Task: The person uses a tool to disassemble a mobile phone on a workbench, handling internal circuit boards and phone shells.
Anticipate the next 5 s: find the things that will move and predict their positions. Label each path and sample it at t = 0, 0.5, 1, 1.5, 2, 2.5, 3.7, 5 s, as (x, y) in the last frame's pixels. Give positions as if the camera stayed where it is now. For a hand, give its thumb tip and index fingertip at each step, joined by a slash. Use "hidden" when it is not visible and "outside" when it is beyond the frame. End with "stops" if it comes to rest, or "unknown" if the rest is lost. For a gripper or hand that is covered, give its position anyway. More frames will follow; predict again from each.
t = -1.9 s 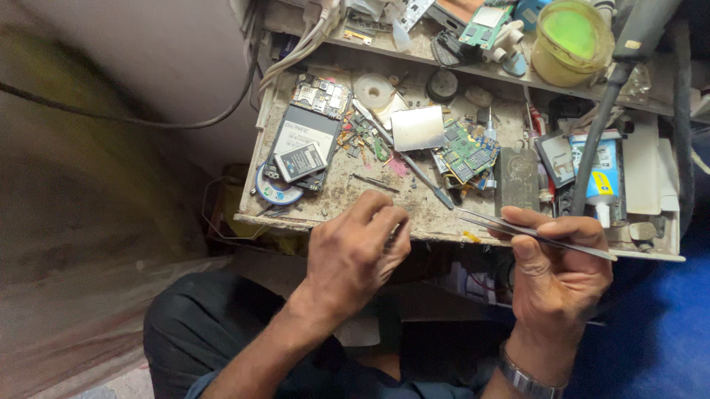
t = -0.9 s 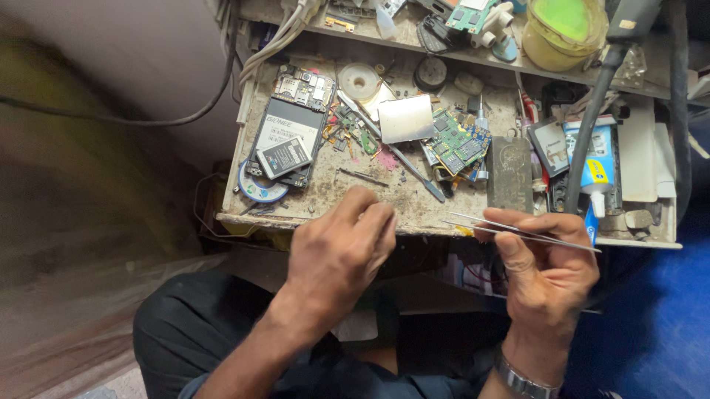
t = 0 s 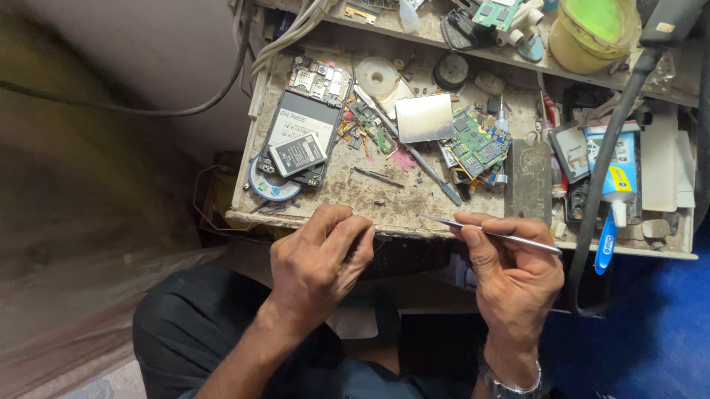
metal tweezers: (494, 234) (491, 233) (483, 237) (483, 237) (484, 236) (483, 236) (483, 235) (608, 228)
right hand: (471, 231)/(487, 223) (469, 231)/(485, 223) (460, 237)/(478, 227) (462, 236)/(478, 227) (464, 235)/(480, 225) (458, 237)/(477, 225) (462, 235)/(478, 225) (575, 219)/(595, 209)

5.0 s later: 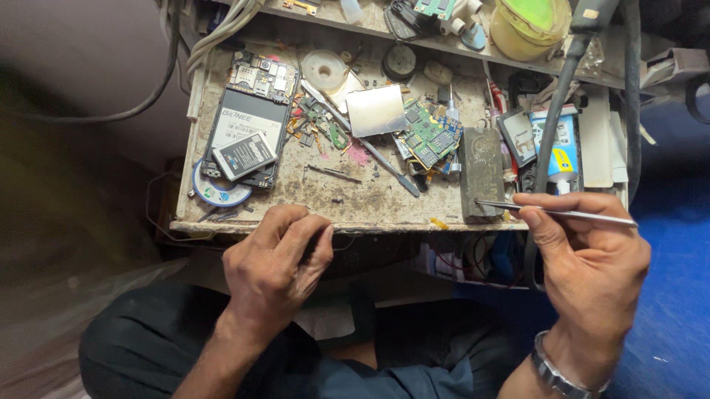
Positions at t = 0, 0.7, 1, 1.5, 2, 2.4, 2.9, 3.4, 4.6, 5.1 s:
metal tweezers: (557, 213) (435, 207) (420, 210) (405, 210) (401, 211) (401, 211) (397, 210) (394, 209) (406, 192) (412, 198)
left hand: (330, 229)/(321, 220) (336, 230)/(327, 224) (333, 228)/(323, 220) (331, 228)/(324, 212) (332, 229)/(325, 210) (332, 230)/(325, 211) (330, 235)/(327, 203) stops
right hand: (528, 207)/(545, 196) (409, 211)/(426, 196) (391, 213)/(405, 199) (378, 210)/(395, 195) (373, 211)/(387, 194) (370, 210)/(387, 195) (368, 211)/(384, 196) (363, 208)/(377, 195) (383, 196)/(397, 177) (391, 201)/(408, 188)

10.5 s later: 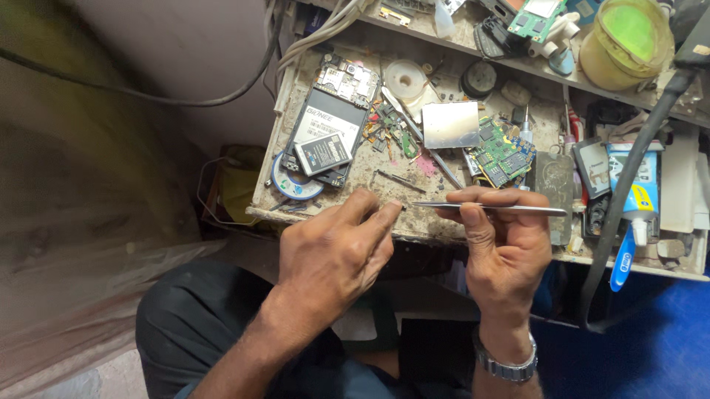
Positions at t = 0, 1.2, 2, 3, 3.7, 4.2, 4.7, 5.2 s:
metal tweezers: (490, 207) (476, 370) (429, 364) (475, 183) (444, 156) stops
left hand: (390, 238)/(399, 207) (356, 376)/(360, 365) outside/(378, 367) (360, 288)/(358, 290) (360, 296)/(354, 296) (356, 293)/(354, 292) (359, 293)/(355, 292) (362, 296)/(358, 292)
right hand: (469, 208)/(486, 198) (484, 352)/(464, 350) (431, 347)/(415, 351) (469, 202)/(490, 199) (417, 199)/(422, 192) (413, 199)/(419, 191) (415, 201)/(416, 189) (410, 196)/(414, 193)

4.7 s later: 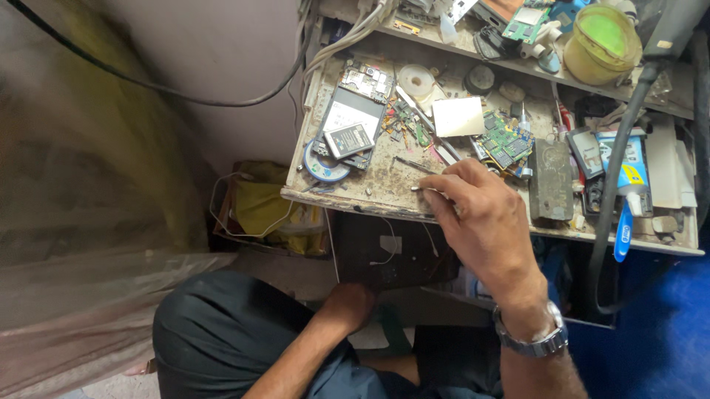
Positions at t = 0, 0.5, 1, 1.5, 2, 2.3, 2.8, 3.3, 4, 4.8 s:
left hand: (366, 305)/(362, 304) (370, 306)/(365, 303) (368, 303)/(363, 305) (376, 292)/(375, 294) (401, 271)/(401, 262) (421, 213)/(419, 199) (419, 208)/(415, 197) stops
right hand: (426, 195)/(426, 183) (421, 190)/(425, 187) (418, 189)/(418, 184) (419, 182)/(424, 177) (446, 204)/(451, 198) (432, 212)/(435, 203) (430, 202)/(436, 194) (424, 203)/(429, 193) stops

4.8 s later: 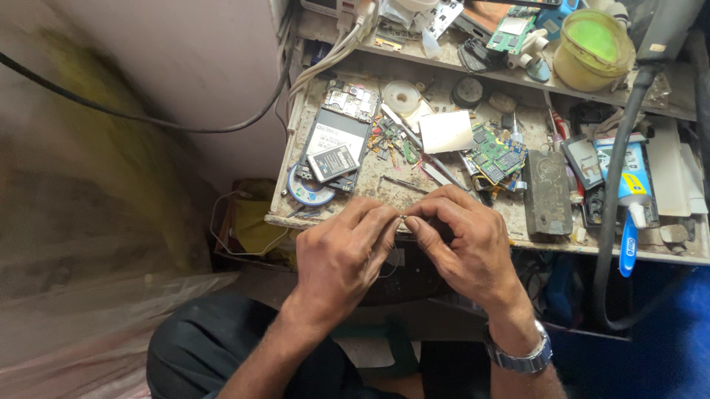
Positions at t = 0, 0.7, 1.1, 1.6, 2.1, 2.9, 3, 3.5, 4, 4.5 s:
thin black cable with plug: outside outside outside outside outside outside outside outside outside (15, 87)
left hand: (398, 225)/(393, 216) (398, 230)/(401, 213) (400, 227)/(400, 212) (400, 225)/(398, 211) (399, 225)/(395, 213) (397, 232)/(396, 220) (394, 243)/(396, 225) unknown
right hand: (408, 221)/(412, 212) (410, 221)/(417, 214) (409, 222)/(414, 213) (410, 222)/(415, 214) (408, 224)/(408, 212) (431, 232)/(418, 215) (436, 238)/(426, 222) (422, 220)/(420, 210) (426, 227)/(424, 222) (464, 263)/(463, 255)

